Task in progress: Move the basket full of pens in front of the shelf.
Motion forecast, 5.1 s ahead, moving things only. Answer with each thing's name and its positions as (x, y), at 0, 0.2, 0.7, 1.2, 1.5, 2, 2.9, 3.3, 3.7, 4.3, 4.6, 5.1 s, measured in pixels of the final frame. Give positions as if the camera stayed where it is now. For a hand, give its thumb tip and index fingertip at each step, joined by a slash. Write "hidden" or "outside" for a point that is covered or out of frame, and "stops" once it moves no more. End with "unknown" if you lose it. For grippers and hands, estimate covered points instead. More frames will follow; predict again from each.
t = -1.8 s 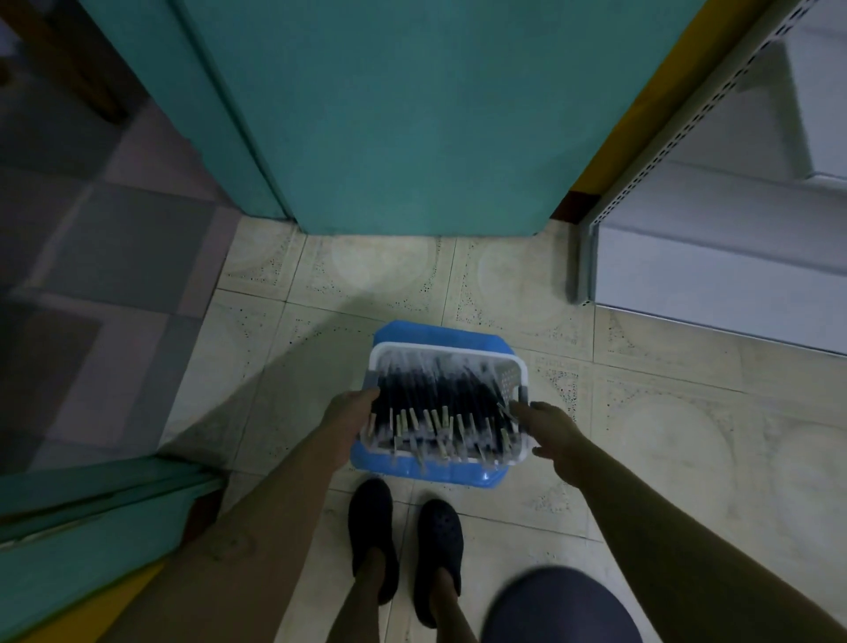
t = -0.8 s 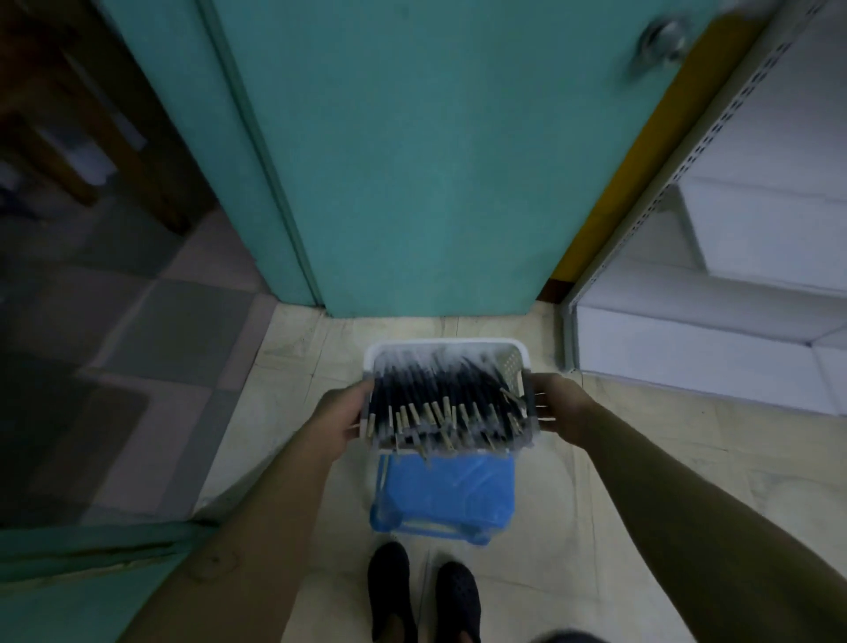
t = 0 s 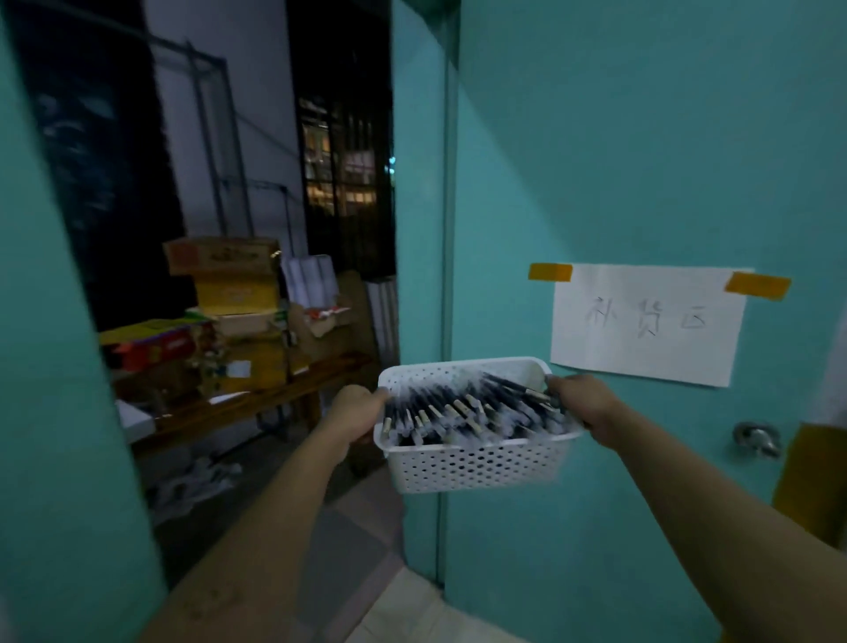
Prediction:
white plastic basket of pens: (474, 424) (417, 441) outside hidden hidden hidden hidden hidden hidden hidden hidden hidden
left hand: (385, 390)/(383, 412) (317, 414)/(318, 439) outside unknown
right hand: (547, 382)/(551, 406) (489, 399)/(495, 418) (228, 542)/(221, 574) unknown

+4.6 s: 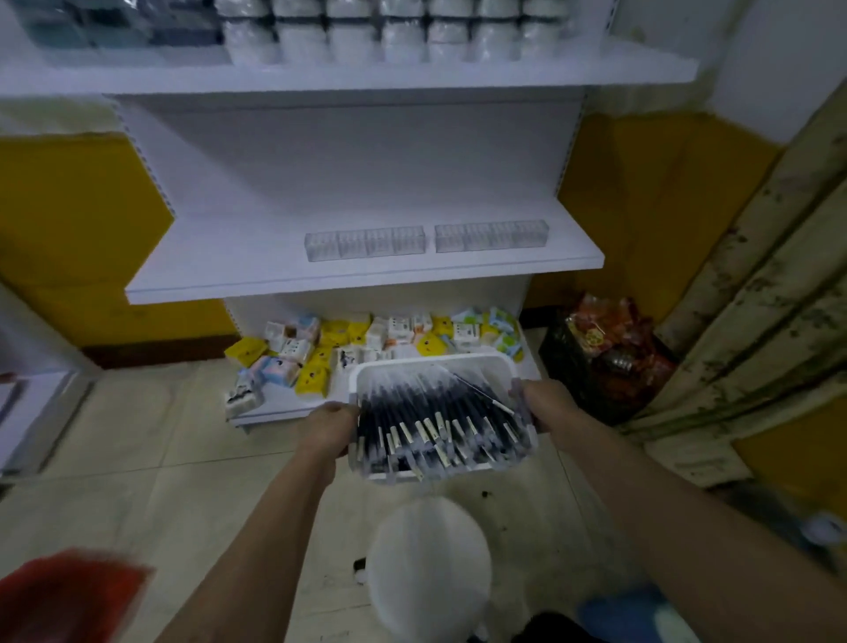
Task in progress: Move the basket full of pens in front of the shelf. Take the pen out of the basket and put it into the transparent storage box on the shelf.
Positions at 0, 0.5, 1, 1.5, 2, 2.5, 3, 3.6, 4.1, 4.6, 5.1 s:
white plastic basket of pens: (441, 418) (462, 353) (448, 364) (442, 400) (445, 421) (442, 427) (428, 436) (419, 435) stops
left hand: (353, 407)/(361, 419) (406, 334)/(411, 353) (408, 357)/(408, 357) (407, 397)/(410, 402) (406, 408)/(404, 414) (409, 418)/(410, 422) (403, 428)/(404, 434) (396, 431)/(396, 434) (423, 429)/(424, 433) (427, 438)/(424, 430) (431, 431)/(429, 431)
right hand: (516, 388)/(518, 411) (511, 325)/(507, 341) (494, 351)/(490, 361) (474, 387)/(475, 394) (482, 406)/(482, 415) (478, 416)/(478, 424) (459, 421)/(457, 429) (442, 431)/(442, 429) (432, 423)/(429, 422) (433, 436)/(433, 434) (440, 426)/(441, 428)

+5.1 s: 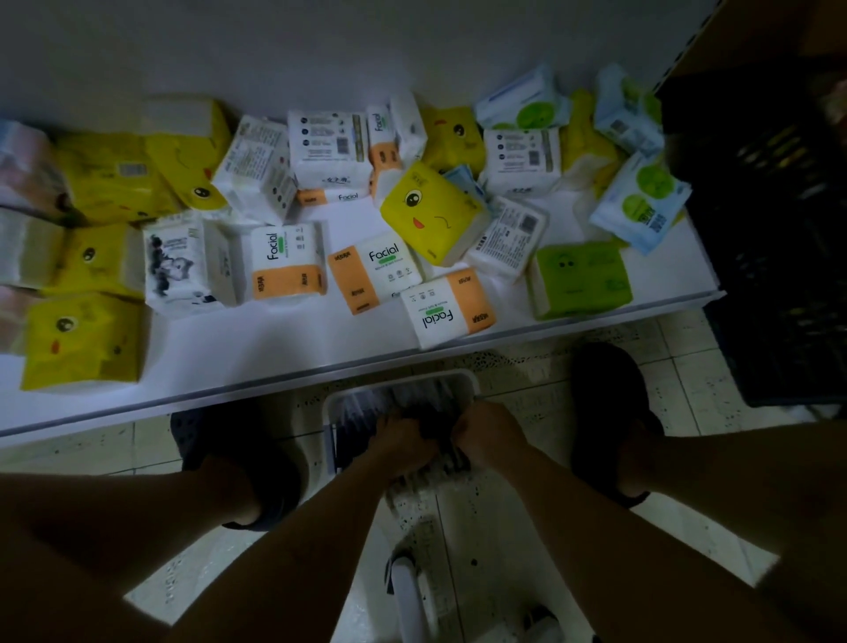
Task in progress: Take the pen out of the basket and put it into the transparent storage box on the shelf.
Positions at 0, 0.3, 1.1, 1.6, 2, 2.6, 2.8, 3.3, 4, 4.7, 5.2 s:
black pen with clear cap: hidden hidden hidden (384, 401) (220, 371) hidden hidden hidden hidden hidden hidden
black pen with clear cap: hidden hidden hidden (434, 403) (338, 389) hidden hidden hidden hidden hidden hidden
left hand: (437, 433)/(431, 421) (423, 427)/(420, 434) (418, 430)/(421, 432) (391, 409)/(389, 404) (162, 376)/(187, 338) unknown
right hand: (460, 429)/(465, 442) (468, 432)/(455, 428) (468, 444)/(456, 444) (425, 421)/(421, 414) (304, 397)/(306, 432) unknown

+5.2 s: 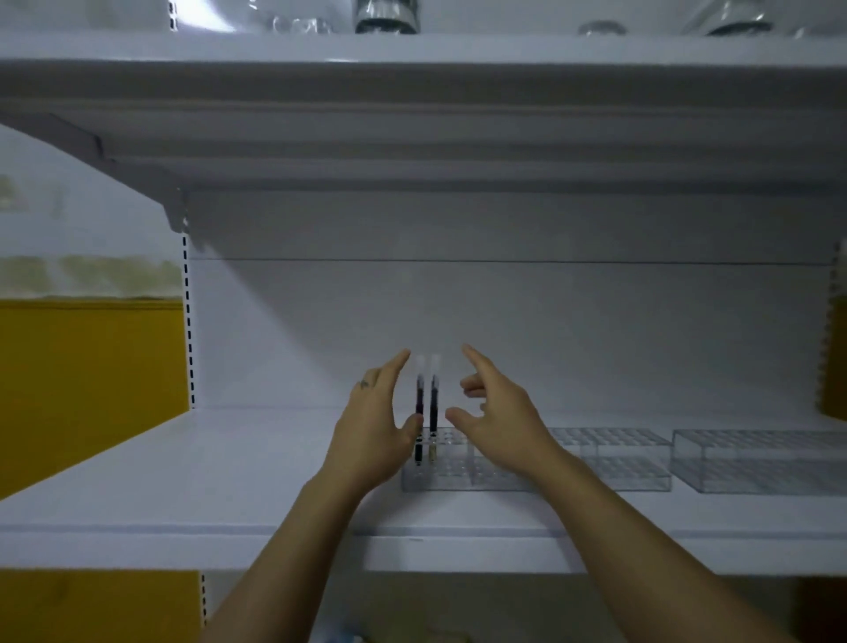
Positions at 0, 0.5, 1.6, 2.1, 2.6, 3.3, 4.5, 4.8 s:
black pen with clear cap: hidden hidden hidden hidden hidden hidden outside (493, 578)
black pen with clear cap: hidden hidden hidden hidden hidden hidden outside (519, 568)
left hand: (421, 412)/(406, 346) (541, 602)/(541, 568) outside outside outside outside outside (500, 554)/(476, 479)
right hand: (444, 405)/(464, 340) (572, 603)/(568, 541) outside outside outside outside outside (509, 561)/(522, 535)

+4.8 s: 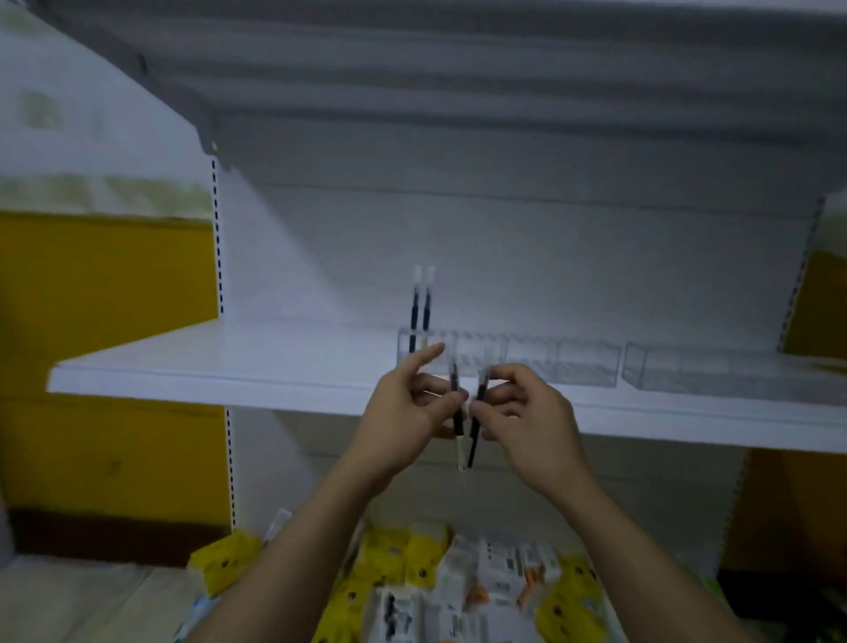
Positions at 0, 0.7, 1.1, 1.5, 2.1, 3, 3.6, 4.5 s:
black pen with clear cap: (457, 411) (407, 284) (413, 287) (418, 316) (414, 318) (408, 312) stops
black pen with clear cap: (478, 411) (436, 281) (436, 305) (428, 317) stops
left hand: (463, 393)/(451, 344) (406, 266)/(392, 212) (412, 270)/(402, 215) (420, 296)/(422, 251) (423, 313)/(414, 252) (520, 601)/(508, 573) outside outside
right hand: (469, 400)/(480, 379) (435, 253)/(448, 219) (429, 278)/(435, 244) (425, 305)/(424, 253) (427, 314)/(453, 255) (541, 618)/(539, 573) outside outside

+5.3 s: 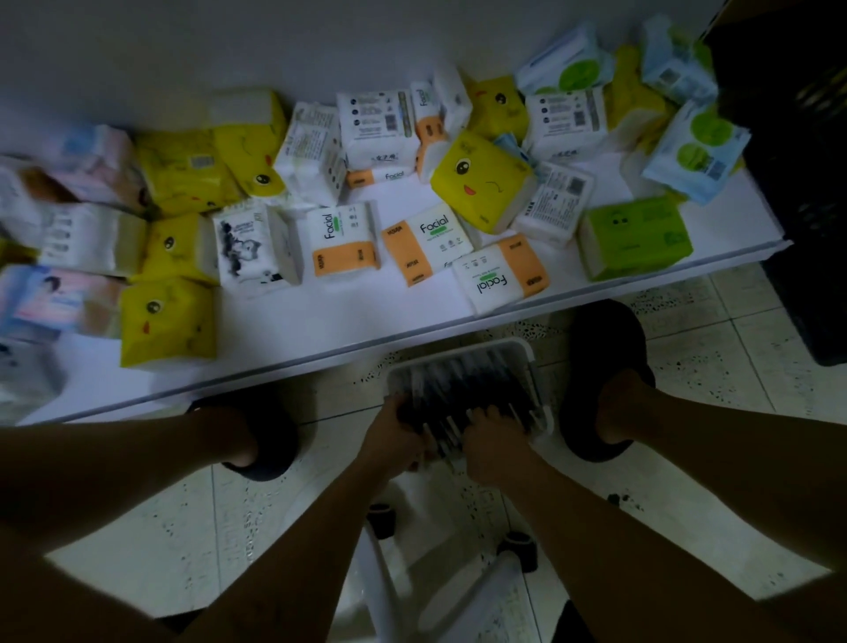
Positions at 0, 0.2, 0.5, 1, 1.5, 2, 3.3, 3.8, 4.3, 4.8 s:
black pen with clear cap: (416, 404) (412, 409) (405, 409) (408, 402) (273, 336) hidden hidden hidden hidden hidden
black pen with clear cap: hidden hidden hidden (462, 399) (336, 308) hidden hidden hidden hidden hidden
left hand: (423, 444)/(423, 399) (407, 448)/(420, 409) (399, 429)/(413, 418) (399, 408)/(417, 408) (274, 308)/(281, 303) unknown
right hand: (472, 449)/(472, 429) (462, 447)/(471, 425) (467, 425)/(475, 427) (461, 416)/(463, 429) (326, 331)/(314, 341) unknown

